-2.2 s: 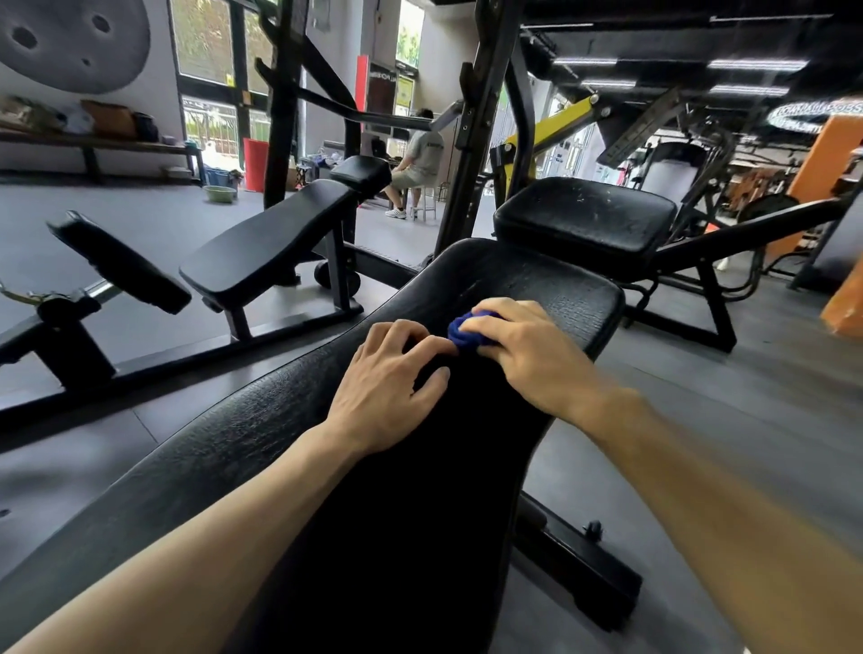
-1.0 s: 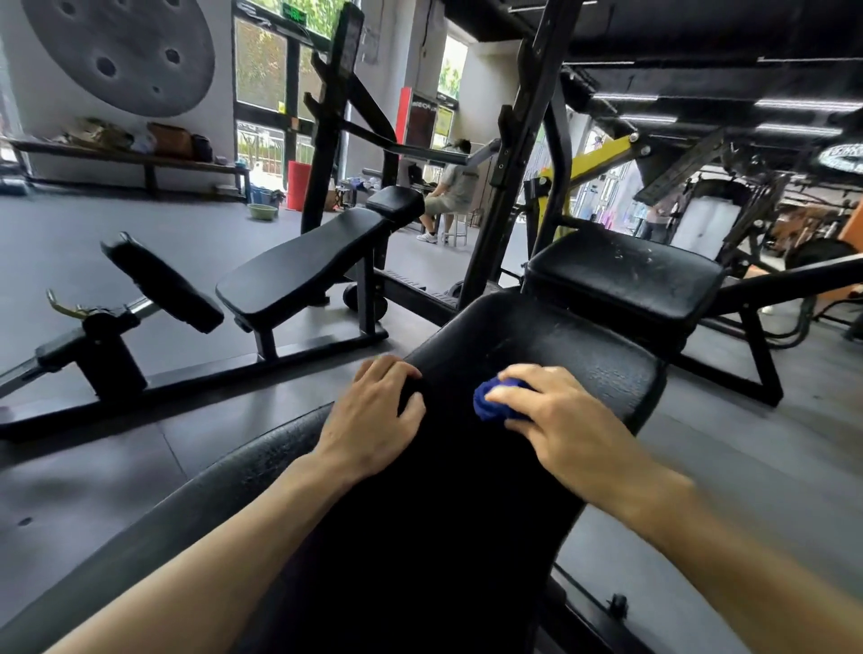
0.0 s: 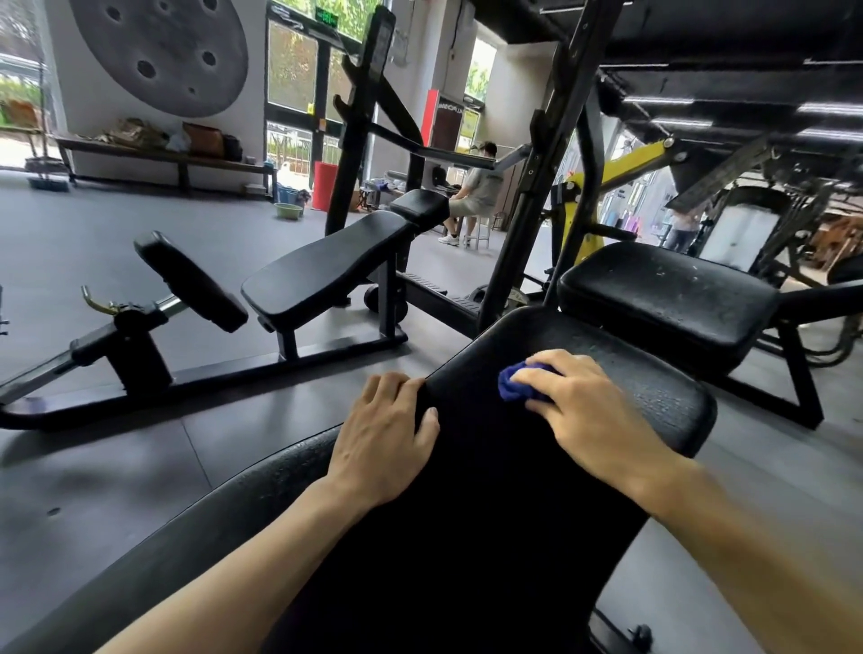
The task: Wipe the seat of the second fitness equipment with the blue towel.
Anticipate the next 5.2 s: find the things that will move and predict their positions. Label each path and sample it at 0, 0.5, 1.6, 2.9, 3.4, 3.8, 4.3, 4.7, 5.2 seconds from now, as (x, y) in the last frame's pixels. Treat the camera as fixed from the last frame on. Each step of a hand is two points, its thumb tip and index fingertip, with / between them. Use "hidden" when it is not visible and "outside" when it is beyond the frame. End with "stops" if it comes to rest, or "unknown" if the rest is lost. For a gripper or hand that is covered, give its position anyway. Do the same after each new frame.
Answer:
blue towel: (522, 382) (511, 347) (691, 453) (540, 322) (562, 331) (606, 349) (648, 405) (709, 431) (648, 441)
left hand: (434, 408)/(420, 382) (485, 393)/(494, 326) (676, 468)/(706, 446) (532, 320)/(544, 300) (546, 330)/(569, 313) (590, 348)/(614, 327) (622, 403)/(662, 383) (662, 458)/(719, 445) (620, 456)/(640, 376)
right hand: (527, 403)/(514, 381) (502, 381)/(509, 302) (662, 508)/(672, 361) (647, 508)/(645, 349) (640, 509)/(664, 349) (644, 509)/(686, 374) (676, 498)/(706, 374) (685, 492)/(730, 368) (661, 481)/(654, 402)

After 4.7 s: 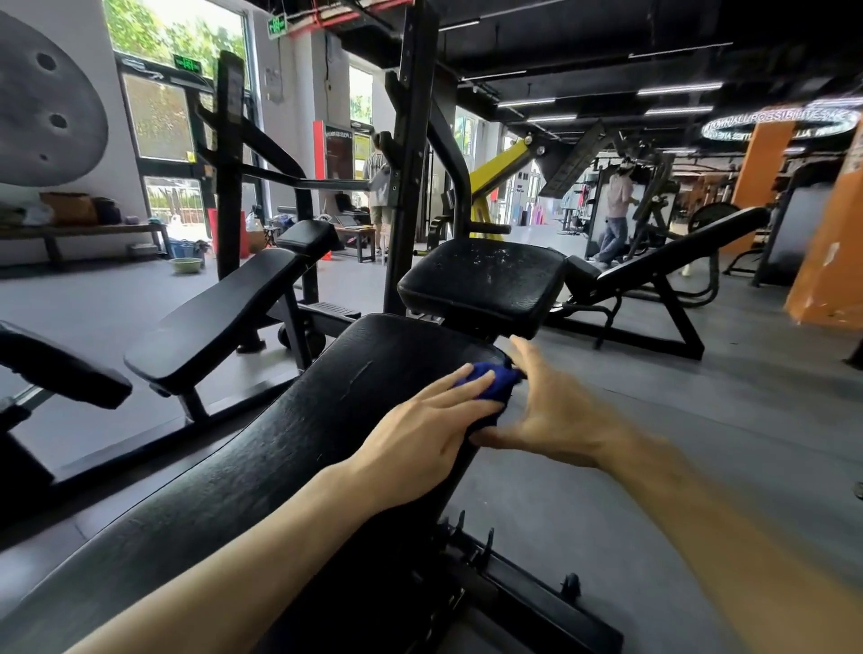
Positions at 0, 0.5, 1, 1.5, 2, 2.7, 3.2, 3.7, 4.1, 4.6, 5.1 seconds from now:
blue towel: (492, 387) (444, 409) (432, 458) (479, 418) (551, 297) (525, 266) (500, 278) (500, 265) (455, 294) (455, 270) (459, 257)
left hand: (461, 420)/(502, 397) (431, 428)/(432, 355) (435, 484)/(407, 402) (442, 416)/(441, 372) (488, 307)/(477, 279) (480, 315)/(467, 282) (460, 315)/(460, 285) (456, 316)/(445, 283) (437, 315)/(420, 284) (437, 322)/(417, 286) (432, 323)/(404, 288)
right hand: (472, 444)/(509, 331) (451, 441)/(438, 374) (433, 492)/(444, 451) (494, 435)/(489, 399) (573, 307)/(546, 289) (531, 276)/(527, 271) (505, 284)/(511, 280) (500, 263)/(489, 252) (465, 304)/(447, 280) (464, 281)/(449, 264) (466, 259)/(452, 251)

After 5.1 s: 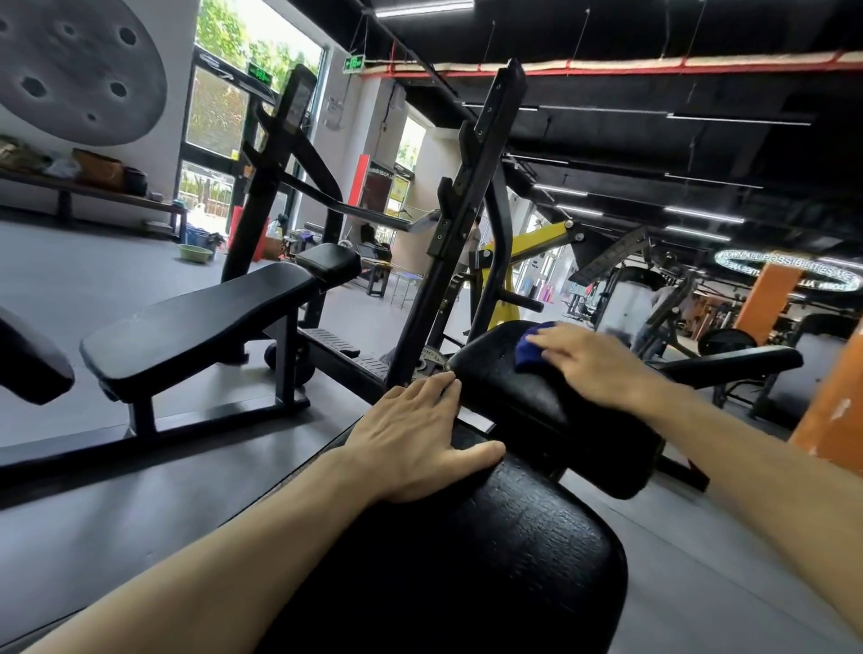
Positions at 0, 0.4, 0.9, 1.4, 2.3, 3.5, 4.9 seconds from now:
blue towel: (534, 348) (497, 360) (477, 375) (454, 360) (566, 421) (591, 385) (549, 341)
left hand: (500, 445)/(457, 373) (496, 441)/(449, 371) (497, 442)/(447, 374) (498, 443)/(448, 386) (500, 438)/(481, 370) (558, 454)/(550, 396) (505, 417)/(506, 372)
right hand: (544, 354)/(524, 337) (516, 378)/(489, 359) (506, 395)/(457, 386) (460, 373)/(437, 356) (573, 455)/(546, 419) (599, 395)/(575, 373) (556, 349)/(535, 337)

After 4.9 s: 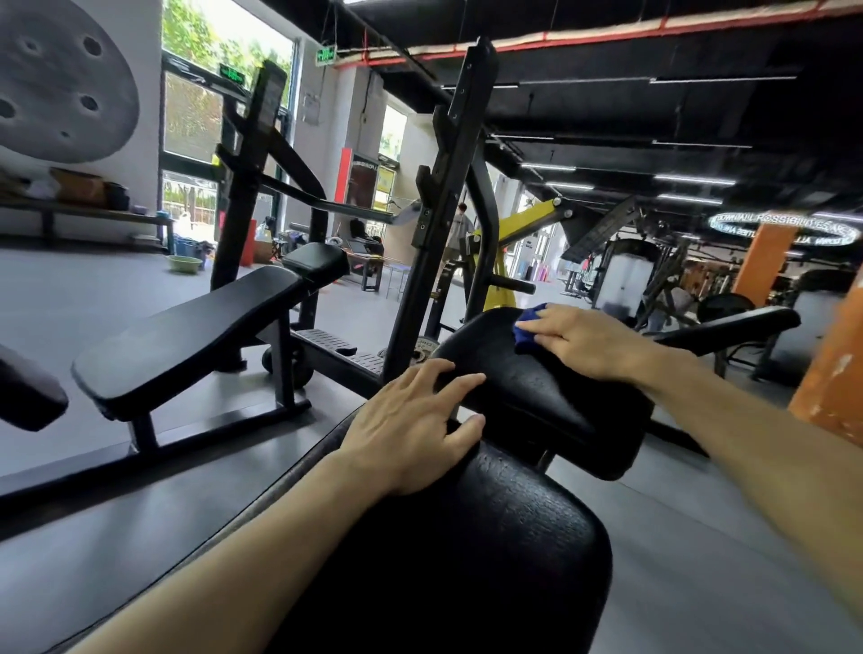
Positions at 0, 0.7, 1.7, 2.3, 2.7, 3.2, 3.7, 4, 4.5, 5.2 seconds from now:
blue towel: (530, 326) (438, 343) (603, 431) (687, 498) (665, 421) (655, 395) (652, 394) (659, 432) (674, 439) (670, 396)
left hand: (484, 410)/(484, 363) (461, 404)/(420, 400) (491, 417)/(490, 380) (576, 423)/(577, 381) (643, 393)/(639, 359) (662, 400)/(668, 364) (638, 392)/(648, 363) (631, 390)/(647, 365) (639, 393)/(651, 364) (635, 391)/(641, 365)
right hand: (537, 334)/(515, 323) (444, 344)/(432, 351) (637, 465)/(582, 424) (703, 553)/(681, 488) (654, 471)/(656, 425) (651, 431)/(684, 374) (639, 419)/(667, 376) (625, 467)/(655, 422) (644, 459)/(669, 420) (663, 410)/(676, 372)

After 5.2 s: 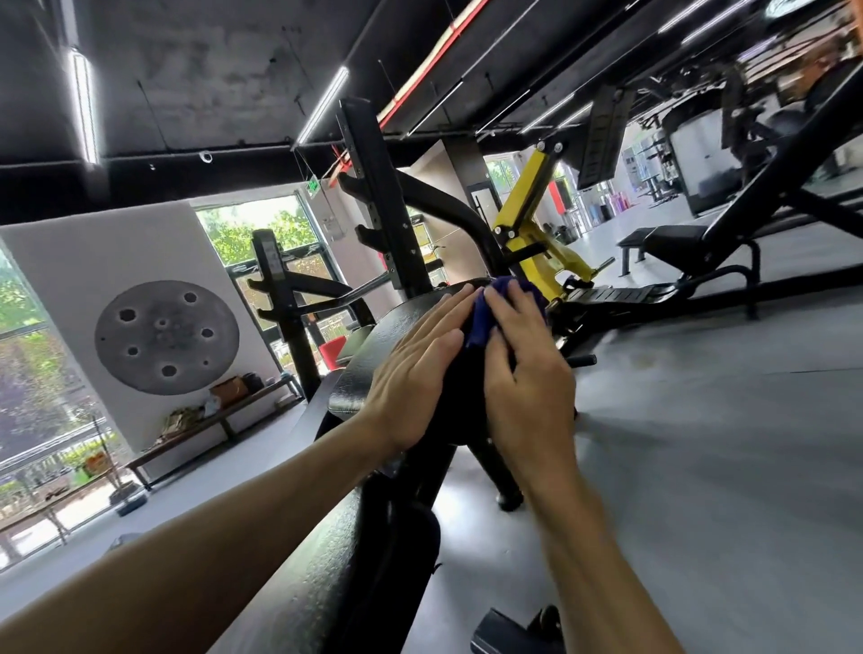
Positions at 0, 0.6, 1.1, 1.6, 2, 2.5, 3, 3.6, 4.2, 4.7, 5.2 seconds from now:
blue towel: (496, 312) (491, 330) (396, 507) (398, 590) outside outside (361, 644) outside outside outside hidden
left hand: (453, 331)/(477, 294) (458, 324)/(480, 292) (416, 411)/(447, 361) (323, 607)/(362, 510) (324, 609)/(360, 513) (325, 611)/(363, 516) (297, 617)/(344, 537) outside outside outside unknown
right hand: (496, 330)/(488, 284) (486, 362)/(469, 310) (416, 522)/(383, 468) (364, 629)/(372, 535) outside/(362, 616) outside outside outside outside outside unknown

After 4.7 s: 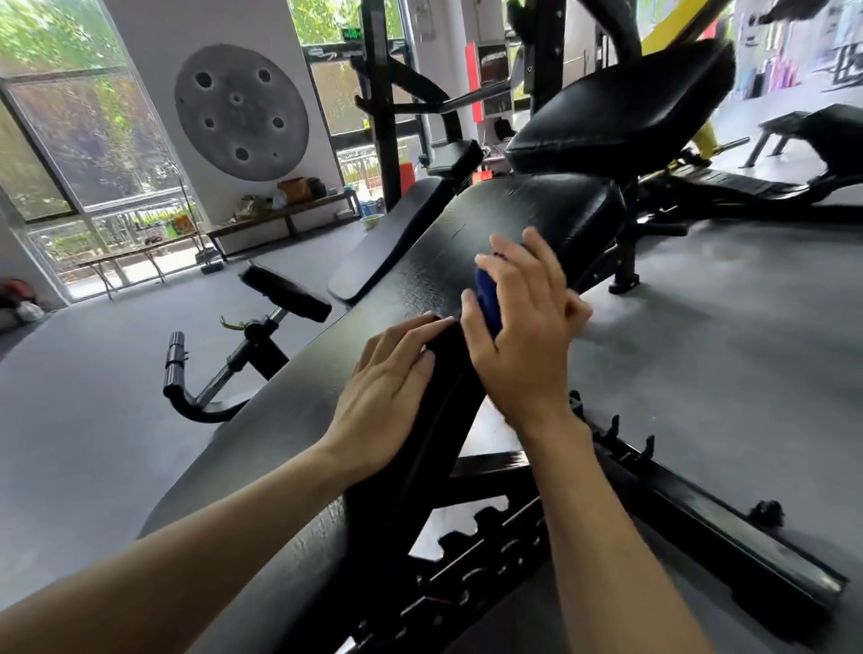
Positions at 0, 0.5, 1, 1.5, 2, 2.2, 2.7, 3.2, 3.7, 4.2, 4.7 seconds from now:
blue towel: (492, 297) (401, 466) (420, 446) (371, 492) (320, 593) (287, 599) (279, 626) (315, 625) (323, 578) outside outside
left hand: (428, 351)/(452, 317) (352, 480)/(372, 424) (340, 527)/(358, 472) (308, 556)/(332, 489) outside/(268, 569) outside outside outside outside outside outside
right hand: (471, 297)/(480, 265) (362, 490)/(353, 453) (393, 477)/(398, 434) (377, 514)/(363, 487) outside/(271, 607) (315, 648)/(269, 610) outside/(213, 642) (345, 610)/(274, 597) (357, 609)/(280, 580) outside outside

